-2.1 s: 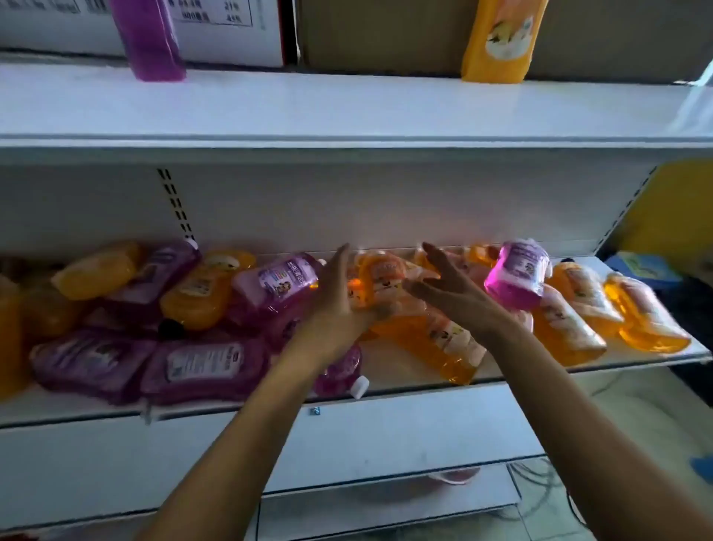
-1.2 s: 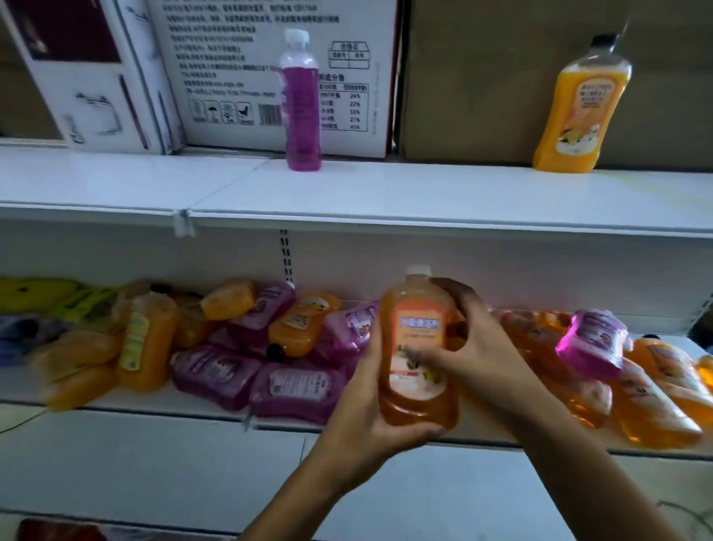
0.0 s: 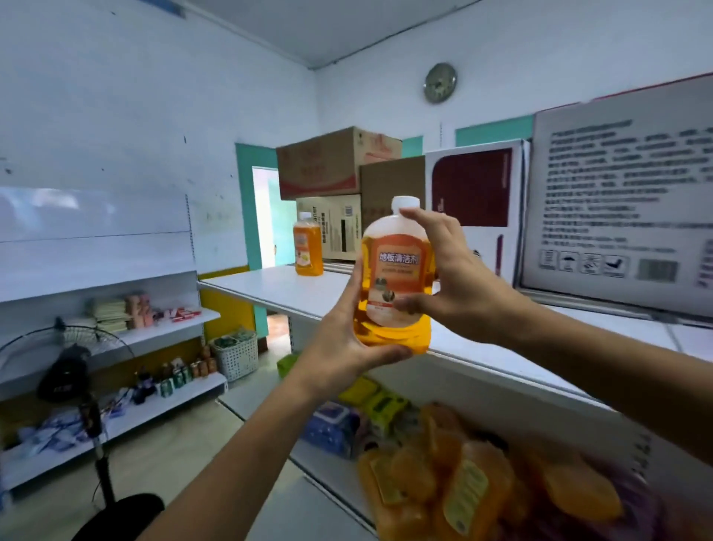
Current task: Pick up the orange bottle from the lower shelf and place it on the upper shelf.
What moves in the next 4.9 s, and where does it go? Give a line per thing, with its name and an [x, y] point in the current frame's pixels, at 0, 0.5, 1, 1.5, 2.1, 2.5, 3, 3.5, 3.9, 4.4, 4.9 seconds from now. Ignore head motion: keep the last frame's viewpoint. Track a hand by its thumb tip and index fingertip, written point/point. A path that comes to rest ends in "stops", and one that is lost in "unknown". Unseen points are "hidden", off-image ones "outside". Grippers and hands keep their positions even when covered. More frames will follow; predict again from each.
clear orange bottle with white cap: [396, 279] [337, 263] [333, 249] [335, 253] [335, 253] [335, 253] [335, 253] [335, 253] [335, 253] hidden hidden
cloudy orange bottle with black cap: [474, 491] [474, 491] [474, 491] [474, 491] [474, 491] [495, 533] outside outside outside outside outside
left hand: [415, 347]/[369, 253] [342, 295]/[323, 251] [325, 292]/[312, 299] [286, 280]/[292, 263] [362, 459]/[383, 439] [405, 442]/[412, 443] [402, 449]/[417, 440] [352, 507]/[366, 499] outside outside outside
right hand: [398, 300]/[400, 210] [334, 278]/[327, 222] [331, 259]/[324, 221] [285, 254]/[293, 224] [379, 474]/[396, 447] [388, 463]/[423, 437] [395, 471]/[424, 452] [395, 471]/[422, 448] [419, 462]/[423, 455] [451, 527]/[452, 522] outside

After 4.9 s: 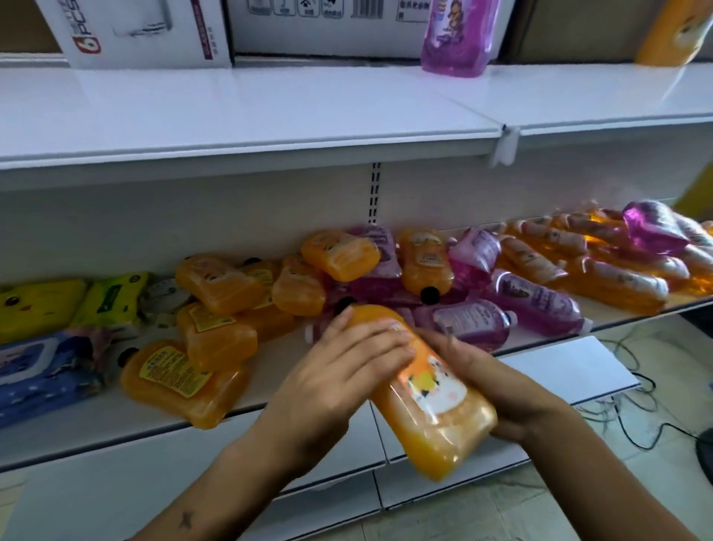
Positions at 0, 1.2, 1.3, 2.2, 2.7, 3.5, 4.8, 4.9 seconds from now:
cloudy orange bottle with black cap: [418, 385] [557, 331] [601, 323] outside outside outside outside outside
left hand: [370, 357]/[407, 339] [548, 405]/[515, 250] [584, 403]/[560, 241] outside outside outside outside outside
right hand: [433, 346]/[387, 335] [538, 366]/[673, 237] [583, 361]/outside outside outside outside outside outside

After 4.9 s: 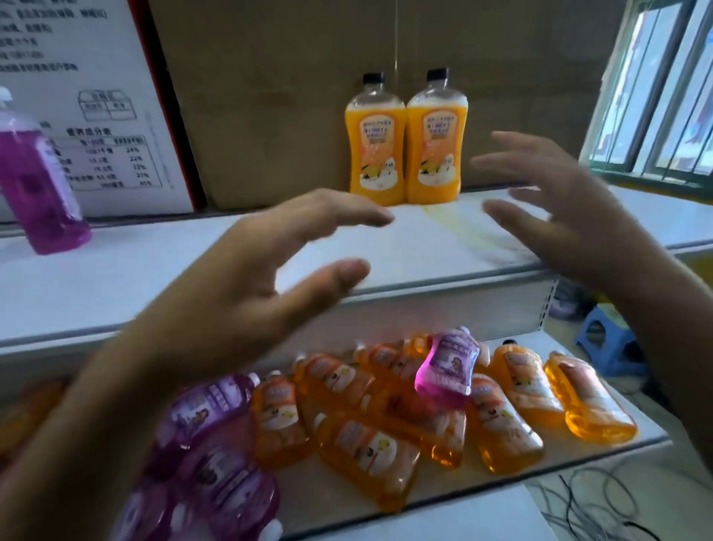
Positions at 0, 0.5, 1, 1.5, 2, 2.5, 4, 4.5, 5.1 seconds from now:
clear orange bottle with white cap: [368, 455] [368, 455] [361, 460] [347, 459] [128, 491] outside outside outside outside
left hand: [362, 262]/[388, 222] [361, 478]/[349, 458] [373, 456]/[339, 439] [336, 495]/[312, 437] outside/[67, 474] unknown
right hand: [485, 197]/[470, 159] [400, 475]/[390, 451] [411, 474]/[393, 474] [350, 470]/[351, 384] [95, 509]/[100, 397] outside outside outside outside

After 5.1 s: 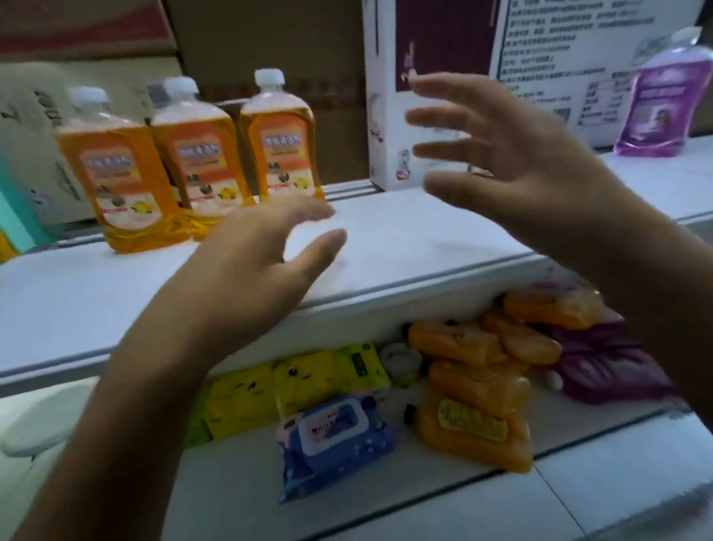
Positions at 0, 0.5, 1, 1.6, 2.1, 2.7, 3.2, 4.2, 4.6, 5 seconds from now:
cloudy orange bottle with black cap: [470, 432] [479, 441] [468, 452] [488, 456] [551, 442] outside outside outside outside outside
left hand: [350, 218]/[344, 198] [481, 448]/[474, 399] [480, 481]/[467, 416] [489, 523]/[440, 438] [587, 538]/[511, 415] outside outside outside outside outside
right hand: [422, 181]/[416, 91] [501, 493]/[494, 431] [515, 486]/[488, 431] [522, 484]/[508, 467] [609, 498]/[573, 444] outside outside outside outside outside

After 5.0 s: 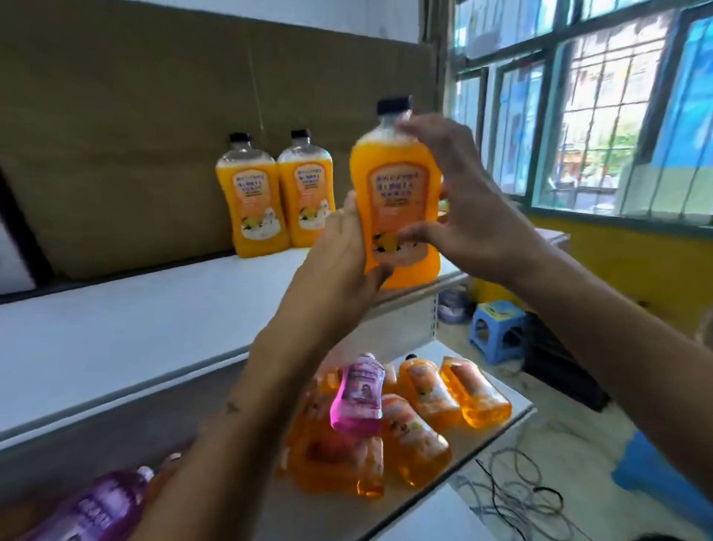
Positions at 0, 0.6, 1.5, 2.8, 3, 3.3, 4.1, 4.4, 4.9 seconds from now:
cloudy orange bottle with black cap: [396, 201] [371, 186] [361, 219] stops
clear orange bottle with white cap: [412, 438] [412, 438] [412, 438] [416, 473] [392, 475] [337, 496] hidden hidden hidden
left hand: [403, 268]/[369, 188] [383, 273]/[389, 257] [370, 383]/[371, 346] [433, 517]/[393, 470] [430, 525]/[374, 465] outside/[310, 484] unknown
right hand: [402, 229]/[406, 120] [381, 205]/[370, 140] [472, 349]/[467, 308] [421, 484]/[427, 422] [405, 495]/[401, 418] [349, 536]/[353, 419] unknown

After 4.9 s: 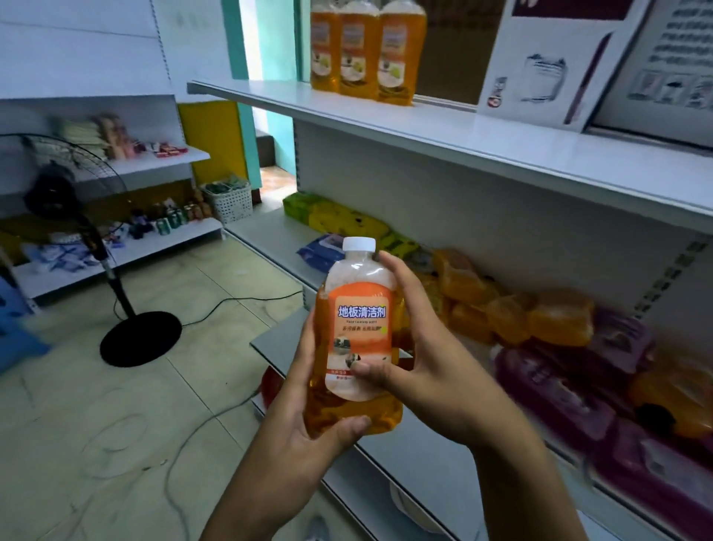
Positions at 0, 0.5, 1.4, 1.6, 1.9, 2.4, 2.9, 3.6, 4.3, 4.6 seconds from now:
clear orange bottle with white cap: [355, 340] [235, 129] [330, 19] [352, 36] [362, 39] [376, 42] [424, 53] [431, 63] stops
left hand: [375, 420]/[317, 312] [244, 183]/[206, 107] [338, 105]/[346, 12] [356, 114]/[375, 25] [368, 116]/[380, 23] [379, 104]/[385, 80] [373, 102]/[357, 117] [302, 62]/[319, 29] [405, 263]/[414, 256] [429, 299]/[431, 279]
right hand: [352, 362]/[382, 250] [233, 153]/[255, 67] [334, 61]/outside [354, 64]/outside [358, 66]/outside [380, 91]/outside [424, 89]/outside [366, 137]/[384, 109] [429, 321]/[453, 309] [421, 326]/[424, 307]

